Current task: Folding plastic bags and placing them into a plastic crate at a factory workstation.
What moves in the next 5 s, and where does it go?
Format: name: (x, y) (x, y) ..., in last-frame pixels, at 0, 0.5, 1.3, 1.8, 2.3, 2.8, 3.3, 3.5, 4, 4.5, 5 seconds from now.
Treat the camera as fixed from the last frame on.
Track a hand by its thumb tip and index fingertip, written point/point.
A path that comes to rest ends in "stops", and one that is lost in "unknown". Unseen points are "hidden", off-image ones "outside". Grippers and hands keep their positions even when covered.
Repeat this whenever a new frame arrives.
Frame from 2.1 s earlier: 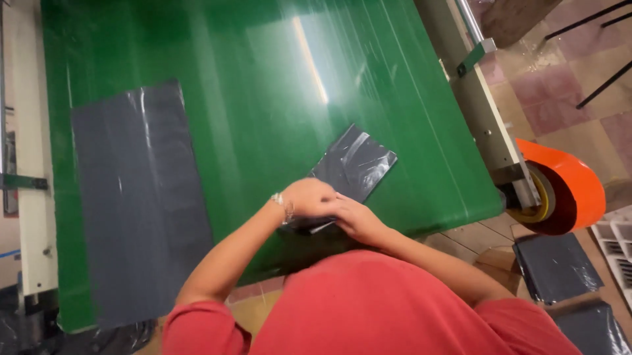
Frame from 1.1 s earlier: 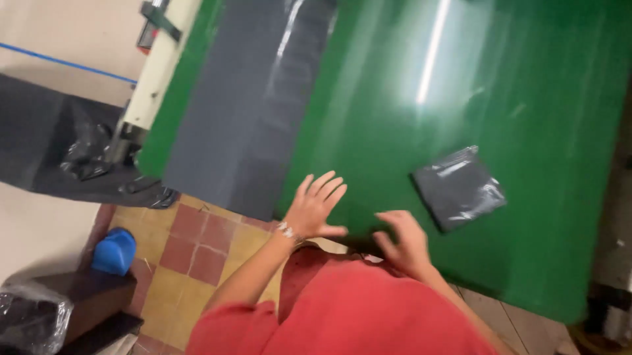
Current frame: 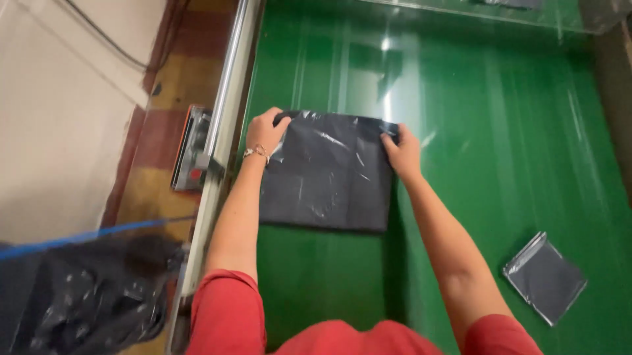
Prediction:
dark gray plastic bag: (326, 173) (327, 170) (318, 192) (326, 198) (328, 231) (342, 234) (554, 287) (568, 278) (552, 275) outside outside
left hand: (290, 120)/(285, 116) (306, 125)/(302, 115) (265, 185)/(247, 164) (281, 226)/(280, 226) (290, 201)/(301, 222) (322, 224)/(315, 218) (518, 261)/(509, 249) (542, 250)/(523, 241) (522, 248)/(504, 233) outside outside
right hand: (384, 135)/(389, 131) (363, 135)/(370, 126) (366, 215)/(363, 213) (307, 249)/(302, 216) (339, 260)/(335, 258) (331, 245)/(329, 240) (548, 303)/(572, 290) (570, 291)/(594, 281) (560, 290)/(584, 276) outside outside

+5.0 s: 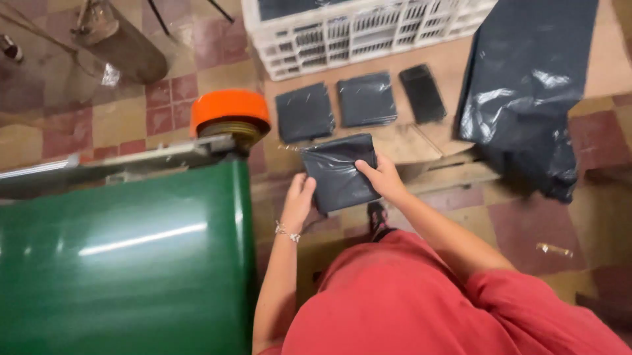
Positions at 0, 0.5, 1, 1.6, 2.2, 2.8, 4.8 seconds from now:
dark gray plastic bag: (341, 173) (359, 106) (369, 102) stops
left hand: (312, 178)/(311, 174) (342, 119)/(338, 120) (347, 124)/(342, 119) (350, 140)/(347, 136) (318, 258)/(321, 252) outside unknown
right hand: (355, 159)/(358, 157) (375, 91)/(377, 88) (346, 112)/(340, 90) (345, 122)/(337, 93) (330, 129)/(333, 115) (237, 351)/(224, 347) outside

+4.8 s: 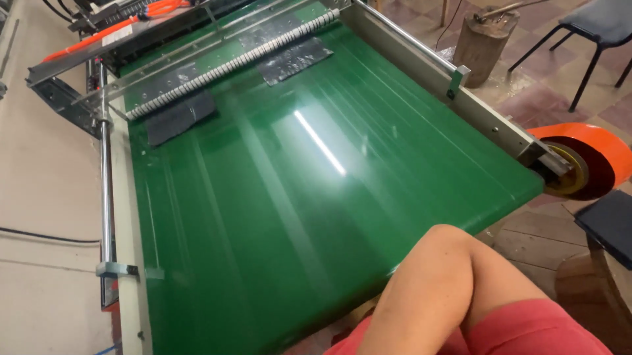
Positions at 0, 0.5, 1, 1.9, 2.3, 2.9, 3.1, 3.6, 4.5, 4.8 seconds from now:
dark gray plastic bag: (294, 59) (294, 59) (373, 164) (379, 183) (369, 188) (366, 182) (363, 175) (365, 184) stops
right hand: (356, 288)/(357, 289) (379, 284)/(373, 286) outside (493, 233)/(480, 221) (398, 128)/(394, 120) (366, 128)/(367, 112) (365, 133)/(368, 119) (397, 148)/(393, 141) (361, 183)/(360, 156) (386, 167)/(390, 140)

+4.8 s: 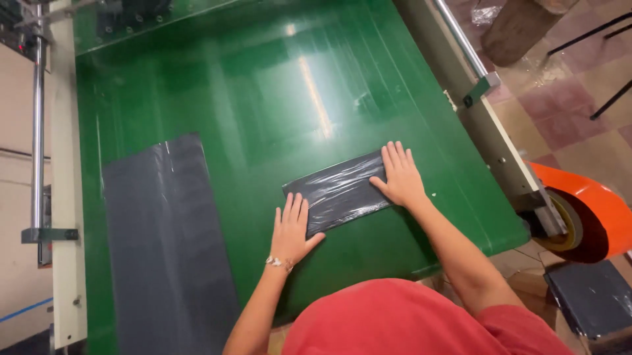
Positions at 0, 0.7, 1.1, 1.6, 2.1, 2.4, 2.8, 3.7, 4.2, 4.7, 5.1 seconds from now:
dark gray plastic bag: (341, 192) (359, 201) (363, 196) (365, 203) stops
dark gray plastic bag: (168, 251) (168, 251) (168, 251) (171, 248) (179, 239) (174, 208) (200, 189) (185, 216) (183, 218) (180, 217) (186, 258)
left hand: (325, 233)/(308, 199) (326, 189)/(332, 196) (338, 197)/(326, 198) (229, 339)/(215, 316) (121, 342)/(119, 331) (79, 245)/(70, 242) (118, 166)/(114, 165) (88, 219)/(111, 212) (161, 220)/(147, 200) (130, 258)/(125, 249) (161, 288)/(164, 286)
right hand: (366, 179)/(379, 148) (375, 213)/(368, 216) (402, 209)/(397, 205) (284, 330)/(251, 328) (226, 306)/(221, 301) (196, 211)/(195, 204) (192, 146)/(192, 130) (203, 221)/(187, 218) (132, 232)/(131, 206) (168, 235)/(166, 202) (165, 305)/(154, 299)

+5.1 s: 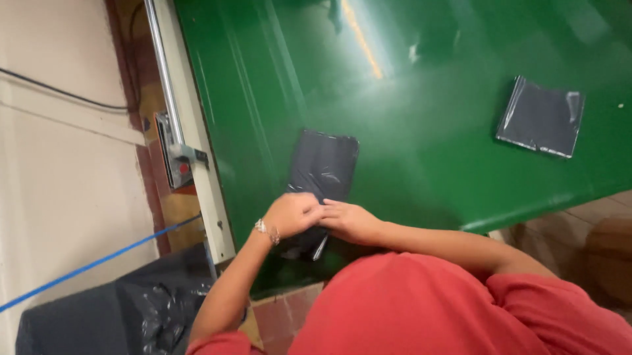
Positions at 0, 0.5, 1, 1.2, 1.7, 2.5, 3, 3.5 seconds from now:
dark gray plastic bag: (320, 187) (326, 167) (378, 156) (479, 133) (523, 114) outside outside outside
left hand: (321, 209)/(318, 209) (301, 166)/(292, 170) (375, 159)/(366, 155) (469, 128)/(462, 122) (511, 103)/(500, 101) outside outside outside
right hand: (326, 227)/(314, 221) (342, 169)/(338, 172) (397, 172)/(400, 157) (500, 153)/(518, 128) (558, 127)/(585, 98) outside outside outside

